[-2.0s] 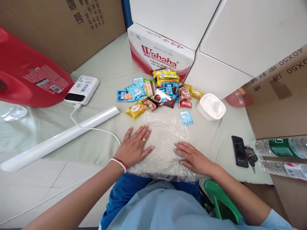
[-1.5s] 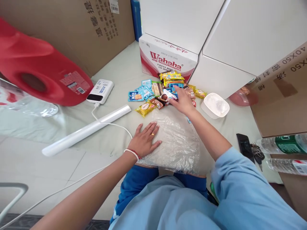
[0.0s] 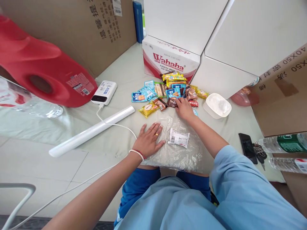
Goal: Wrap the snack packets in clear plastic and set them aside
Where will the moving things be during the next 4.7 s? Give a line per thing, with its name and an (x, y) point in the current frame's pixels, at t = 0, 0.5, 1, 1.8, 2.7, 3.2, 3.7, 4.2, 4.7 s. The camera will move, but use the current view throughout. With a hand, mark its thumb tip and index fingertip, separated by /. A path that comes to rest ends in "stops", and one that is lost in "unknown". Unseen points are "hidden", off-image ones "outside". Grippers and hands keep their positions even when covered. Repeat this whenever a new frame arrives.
light blue snack packet: (195, 112) (192, 115) (201, 107) (182, 101) stops
dark brown snack packet: (173, 102) (172, 112) (172, 112) (172, 112) (172, 112) (171, 111) (179, 117) stops
green striped wafer packet: (160, 90) (160, 90) (160, 90) (158, 90) (161, 98) stops
right hand: (175, 108)/(173, 100) (194, 116)/(199, 114) (203, 108)/(203, 107) (162, 97)/(160, 87) (178, 145)/(174, 131) (170, 116)/(168, 107) (173, 93)/(175, 81) (176, 106)/(176, 106) (172, 97)/(169, 91)

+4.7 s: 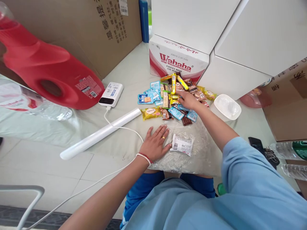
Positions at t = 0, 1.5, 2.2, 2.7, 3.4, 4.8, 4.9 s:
clear plastic sheet: (186, 152) (186, 152) (186, 152) (185, 151) (185, 143) stops
light blue snack packet: (192, 116) (193, 117) (179, 145) (184, 145) stops
left hand: (171, 144)/(170, 130) (171, 144)/(170, 130) (169, 142)/(170, 129) (151, 158)/(166, 151) (163, 137)/(160, 139) (183, 154)/(188, 151) (183, 152)/(189, 147)
right hand: (178, 99)/(176, 92) (190, 113)/(184, 110) (182, 154)/(176, 145) (196, 171)/(192, 161) (200, 141)/(202, 147) (181, 126)/(178, 121) (179, 126)/(178, 123)

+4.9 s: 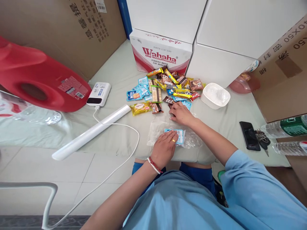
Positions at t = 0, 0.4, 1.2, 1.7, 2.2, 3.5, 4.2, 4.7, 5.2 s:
clear plastic sheet: (177, 133) (178, 131) (178, 140) (175, 143) (181, 139) (168, 138) (221, 119) (245, 76) (244, 101)
white cookie packet: hidden hidden hidden hidden hidden hidden (219, 120) (245, 77) (243, 103)
light blue snack packet: (177, 136) (178, 137) (170, 135) (171, 141) (176, 137) (169, 137) hidden hidden hidden
pink translucent bowl: (244, 84) (244, 84) (244, 84) (244, 84) (244, 84) (244, 84) (244, 84) (244, 84) (243, 93)
left hand: (175, 142)/(180, 137) (174, 140)/(178, 137) (151, 139)/(156, 139) (160, 140)/(156, 140) (173, 144)/(177, 138) (170, 138)/(165, 135) (175, 148)/(182, 139) (164, 144)/(168, 141) unknown
right hand: (170, 119)/(170, 116) (171, 117)/(171, 116) (172, 143)/(162, 136) (175, 147)/(170, 140) (181, 143)/(174, 141) (175, 134)/(173, 135) (224, 123)/(226, 118) (247, 80)/(249, 78) (244, 101)/(240, 103)

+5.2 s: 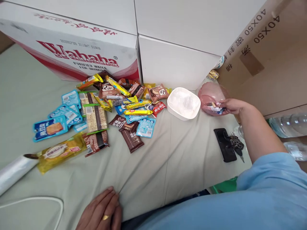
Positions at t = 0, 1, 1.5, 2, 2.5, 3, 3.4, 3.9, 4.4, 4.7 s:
clear plastic sheet: (216, 107) (220, 132) stops
white cookie packet: (216, 107) (219, 128) stops
pink translucent bowl: (213, 98) (221, 126) stops
clear plastic sheet: (187, 103) (186, 109) (191, 99) (167, 165) (145, 184) (140, 186) (141, 184) (146, 183) (140, 190) (140, 193)
right hand: (216, 105)/(213, 106) (189, 115)/(189, 115) (197, 114)/(194, 114) (170, 183)/(172, 176) (138, 229)/(147, 212) (142, 219)/(147, 211) (133, 224)/(138, 217) (158, 204)/(162, 194) outside/(144, 214) (149, 217)/(153, 202)

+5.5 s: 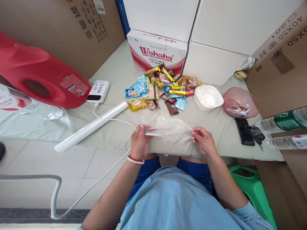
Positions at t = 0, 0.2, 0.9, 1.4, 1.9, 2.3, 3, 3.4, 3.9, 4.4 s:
clear plastic sheet: (170, 132) (172, 133) (162, 137) (162, 136) (165, 129) (171, 131) (175, 145) (174, 145) (170, 138) (177, 135)
right hand: (191, 132)/(193, 131) (194, 135)/(195, 133) (184, 157)/(177, 160) (176, 133)/(178, 137) (177, 134)/(178, 136) (191, 129)/(192, 131) (195, 137)/(190, 123) (188, 124)/(186, 126) (183, 121)/(184, 122) (195, 116)/(196, 117)

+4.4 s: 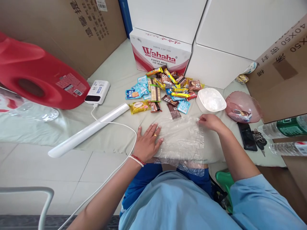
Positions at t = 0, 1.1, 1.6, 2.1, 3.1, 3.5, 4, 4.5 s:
clear plastic sheet: (180, 141) (178, 141) (178, 141) (178, 141) (178, 141) (178, 141) (178, 141) (181, 134)
yellow snack bar: (180, 95) (184, 101) (177, 139) (177, 139) (176, 140) (174, 140) (176, 142) (176, 142)
yellow snack bar: (181, 90) (179, 97) (170, 127) (170, 127) (173, 132) (171, 132) (178, 133) (178, 133)
dark brown snack bar: hidden hidden hidden (178, 91) (176, 136) (175, 136) (177, 137) (177, 137)
left hand: (162, 138)/(163, 127) (163, 139)/(162, 127) (163, 139)/(161, 127) (164, 139)/(162, 127) (164, 139)/(162, 127) (163, 138)/(161, 127) (159, 151)/(163, 138) (155, 135)/(154, 136)
right hand: (197, 119)/(199, 120) (183, 107)/(182, 103) (171, 127)/(170, 115) (176, 94)/(177, 92) (174, 146)/(173, 130) (173, 147)/(172, 129) (188, 172)/(183, 145) (201, 144)/(197, 146)

